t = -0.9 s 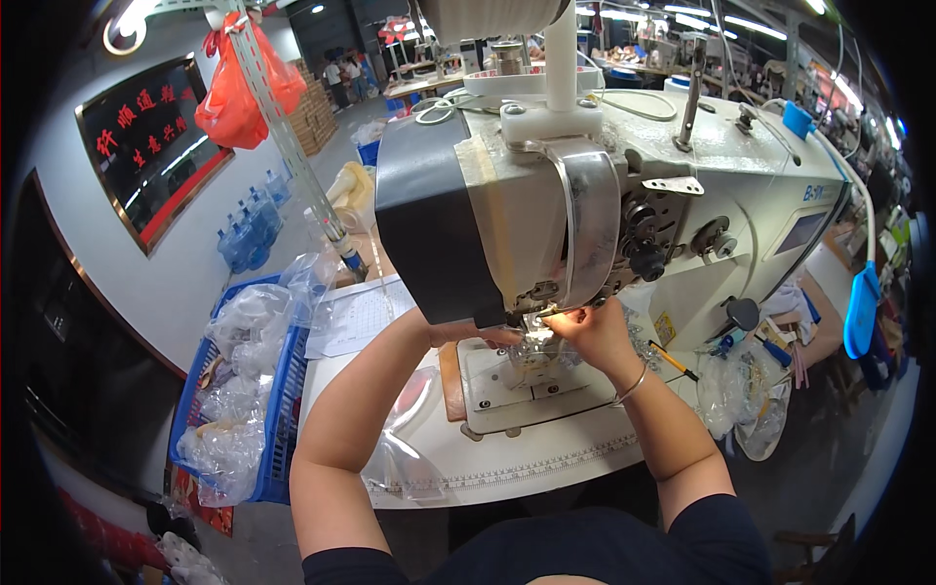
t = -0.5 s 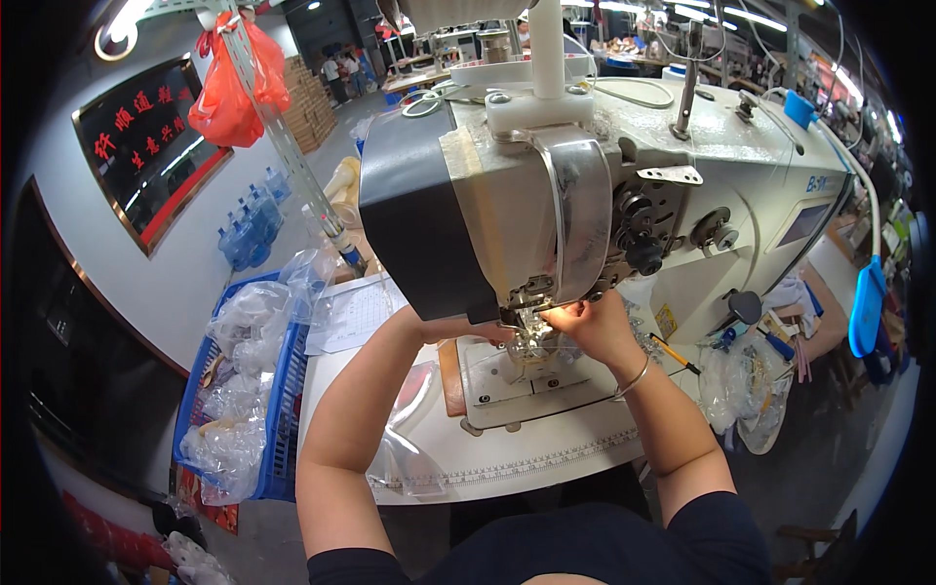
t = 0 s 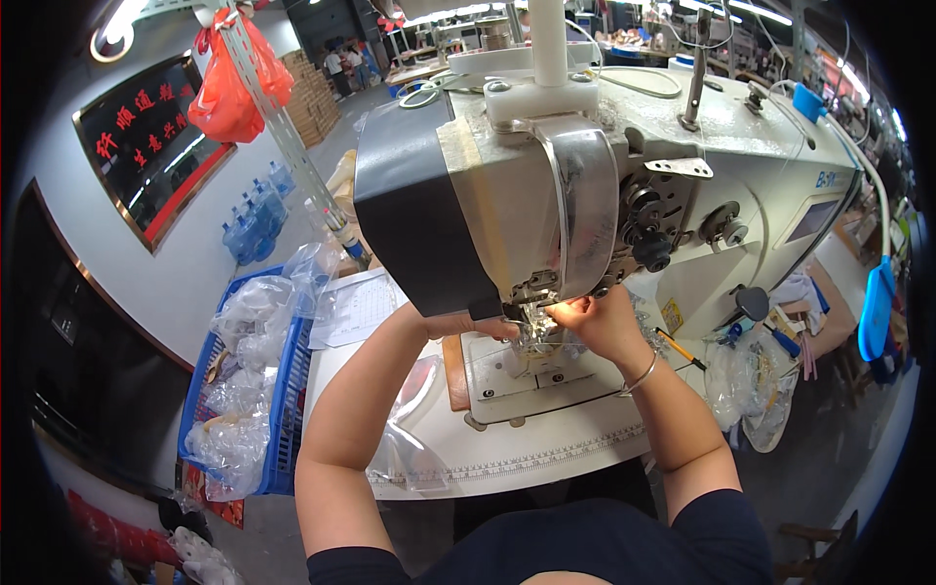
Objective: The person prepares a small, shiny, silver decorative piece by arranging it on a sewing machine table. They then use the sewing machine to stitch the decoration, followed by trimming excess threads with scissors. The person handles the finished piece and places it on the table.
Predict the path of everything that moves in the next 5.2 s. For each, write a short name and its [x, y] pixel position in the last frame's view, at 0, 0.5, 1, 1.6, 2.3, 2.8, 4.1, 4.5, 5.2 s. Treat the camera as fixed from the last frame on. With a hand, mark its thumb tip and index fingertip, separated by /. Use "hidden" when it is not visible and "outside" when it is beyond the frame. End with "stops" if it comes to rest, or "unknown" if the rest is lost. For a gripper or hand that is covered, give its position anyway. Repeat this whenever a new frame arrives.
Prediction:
silver rhinestone decoration on clear strap: [532, 342] [535, 342] [526, 379] [515, 450] [511, 465] [510, 473] [483, 476] [490, 470] [502, 467]
small thread snips: hidden hidden hidden [657, 373] [541, 444] [594, 410] hidden [539, 453] [525, 453]
left hand: [520, 339]/[524, 270] [524, 335]/[525, 261] [513, 402]/[518, 373] [524, 464]/[509, 445] [524, 474]/[508, 452] [518, 484]/[511, 459] [482, 466]/[495, 442] [493, 461]/[506, 447] [501, 462]/[517, 450]
right hand: [556, 306]/[575, 315] [556, 306]/[569, 307] [560, 360]/[564, 359] [651, 385]/[645, 373] [549, 446]/[547, 430] [574, 432]/[583, 384] [528, 469]/[518, 465] [547, 455]/[540, 434] [538, 455]/[532, 443]

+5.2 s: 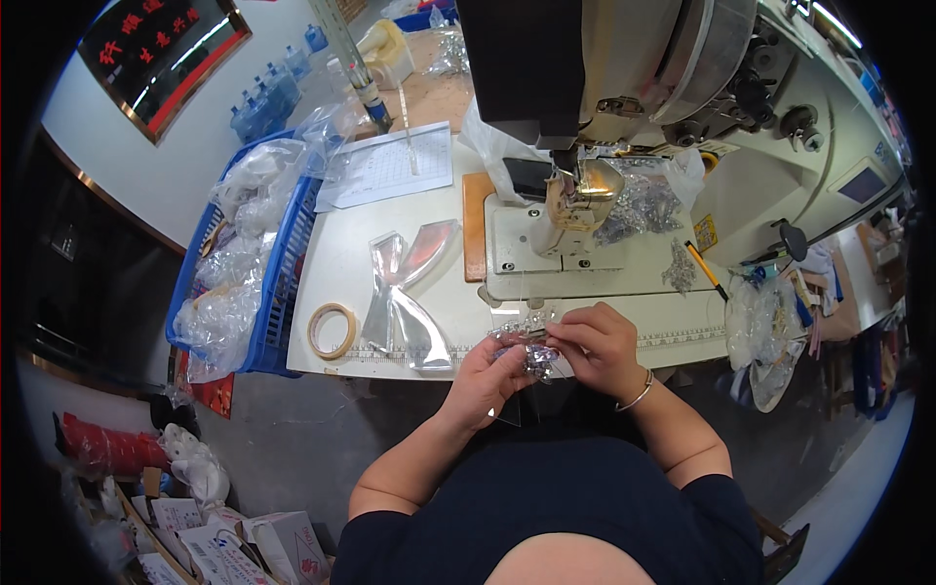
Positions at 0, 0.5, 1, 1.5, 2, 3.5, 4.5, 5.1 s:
silver rhinestone decoration on clear strap: [531, 342] [494, 317] [387, 242] [327, 175] [365, 203] stops
small thread snips: [547, 336] [593, 320] [680, 300] [682, 301] [678, 296] [690, 314] stops
silver rhinestone decoration: hidden hidden hidden hidden hidden [578, 344] [590, 333] [517, 331]
left hand: [516, 345]/[532, 336] [486, 331]/[500, 305] [398, 260]/[386, 232] [332, 178]/[329, 173] [384, 210]/[359, 200] [579, 343]/[569, 322] [393, 302]/[393, 301] [400, 290]/[393, 280]
right hand: [557, 343]/[554, 327] [586, 325]/[586, 307] [680, 307]/[686, 291] [681, 308]/[685, 292] [681, 307]/[683, 295] [578, 369]/[576, 314] [597, 319]/[585, 310] [513, 323]/[505, 316]

